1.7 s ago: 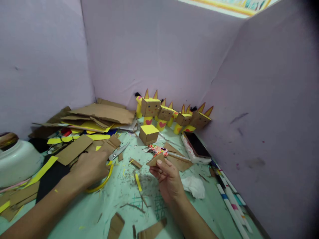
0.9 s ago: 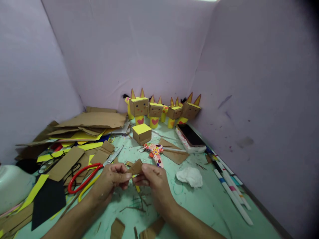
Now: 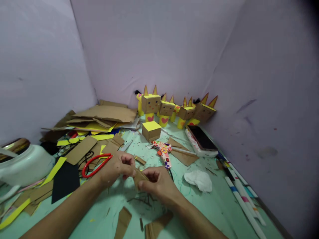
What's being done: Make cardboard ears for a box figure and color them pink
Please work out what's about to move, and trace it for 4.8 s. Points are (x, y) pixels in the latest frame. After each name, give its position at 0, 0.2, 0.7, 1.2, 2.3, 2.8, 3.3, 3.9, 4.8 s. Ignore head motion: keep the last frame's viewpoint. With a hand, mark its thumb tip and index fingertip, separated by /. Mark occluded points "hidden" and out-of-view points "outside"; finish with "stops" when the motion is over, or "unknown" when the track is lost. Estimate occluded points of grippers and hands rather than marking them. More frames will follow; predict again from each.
brown cardboard triangle ear: (140, 178) (152, 159) (149, 160) (149, 161) (146, 161) (149, 160) (146, 162) (145, 159) (145, 160)
left hand: (136, 171)/(133, 171) (145, 165)/(145, 164) (147, 169)/(142, 173) (146, 170)/(141, 176) (146, 164)/(140, 170) (143, 161)/(144, 166) (146, 166)/(141, 172) (146, 164)/(141, 170) (149, 166)/(144, 167)
right hand: (138, 182)/(137, 181) (148, 165)/(149, 166) (145, 166)/(150, 170) (148, 163)/(147, 171) (147, 162)/(146, 166) (148, 162)/(151, 163) (149, 160)/(149, 165) (147, 165)/(149, 161) (146, 169)/(147, 164)

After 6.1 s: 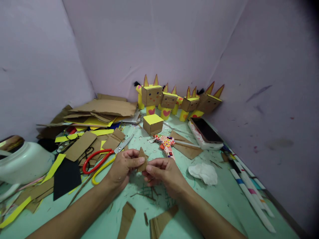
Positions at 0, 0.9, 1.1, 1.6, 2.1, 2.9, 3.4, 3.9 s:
scissors with red and yellow handles: (111, 155) (111, 155) (111, 155) (111, 155) (111, 155) (112, 152) (124, 152) hidden
brown cardboard triangle ear: (143, 160) (145, 161) (146, 161) (143, 168) (150, 163) (167, 148) (171, 145) (174, 148)
left hand: (148, 159)/(142, 159) (150, 166)/(146, 167) (151, 165)/(147, 165) (149, 164)/(146, 164) (146, 156)/(146, 151) (105, 162)/(116, 149) (131, 152)/(133, 150) unknown
right hand: (145, 165)/(144, 170) (144, 169)/(147, 170) (145, 168)/(149, 172) (143, 172)/(144, 172) (148, 165)/(149, 172) (166, 148)/(167, 149) (171, 145)/(171, 146) (172, 148)/(169, 146)

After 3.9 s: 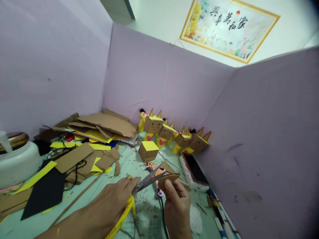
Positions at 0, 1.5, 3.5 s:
brown cardboard triangle ear: (167, 181) (164, 185) (159, 187)
right hand: (166, 179)/(163, 177) (158, 187)/(156, 183) (151, 191)/(147, 193)

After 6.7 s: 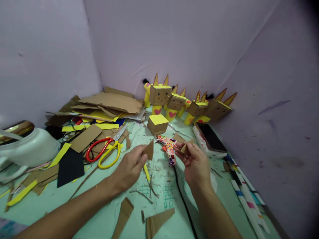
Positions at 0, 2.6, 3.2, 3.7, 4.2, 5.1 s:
brown cardboard triangle ear: (185, 149) hidden (171, 150) (186, 149) (176, 135) (158, 137)
brown cardboard triangle ear: (149, 151) hidden (136, 134) (134, 130) (140, 129) (146, 136)
cardboard box with yellow top: (158, 124) (157, 122) (151, 147) (149, 151) stops
right hand: (188, 142)/(185, 145) (165, 117)/(166, 116) (163, 151)/(166, 155) (184, 146)/(183, 146) (175, 136)/(173, 132) (156, 140)/(154, 139)

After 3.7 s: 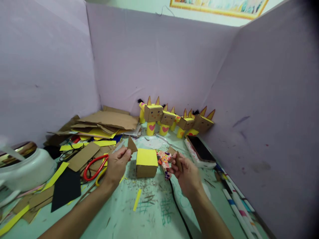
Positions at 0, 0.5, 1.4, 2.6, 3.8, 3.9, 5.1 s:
brown cardboard triangle ear: (178, 160) (169, 148) (153, 150) (155, 148) (156, 176) (154, 175) (164, 173)
brown cardboard triangle ear: (132, 145) (137, 144) (142, 150) (142, 148) hidden hidden hidden
cardboard box with yellow top: (147, 163) (147, 163) (147, 163) (147, 163) (146, 160) (146, 160) (143, 141)
left hand: (133, 151)/(132, 159) (136, 151)/(135, 150) (141, 155)/(139, 158) (140, 153)/(138, 156) unknown
right hand: (176, 157)/(175, 158) (167, 149)/(166, 145) (151, 153)/(150, 152) (154, 152)/(152, 150) (153, 180)/(154, 183) (151, 179)/(152, 182) (164, 178)/(165, 179)

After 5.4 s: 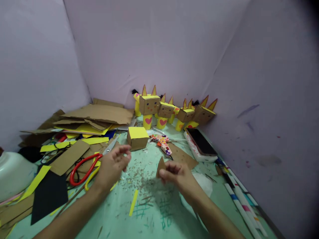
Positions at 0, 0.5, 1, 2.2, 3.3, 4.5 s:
brown cardboard triangle ear: (161, 168) (149, 185) (148, 189) hidden hidden hidden
cardboard box with yellow top: (138, 137) (138, 137) (138, 137) (139, 144) (139, 145) hidden
left hand: (133, 157)/(130, 151) (137, 165)/(135, 163) (123, 139)/(146, 128) (130, 131)/(135, 130) (129, 135)/(134, 138) unknown
right hand: (158, 172)/(158, 177) (145, 189)/(151, 190) (145, 193)/(149, 192) (148, 133)/(143, 135) (151, 136)/(148, 138) unknown

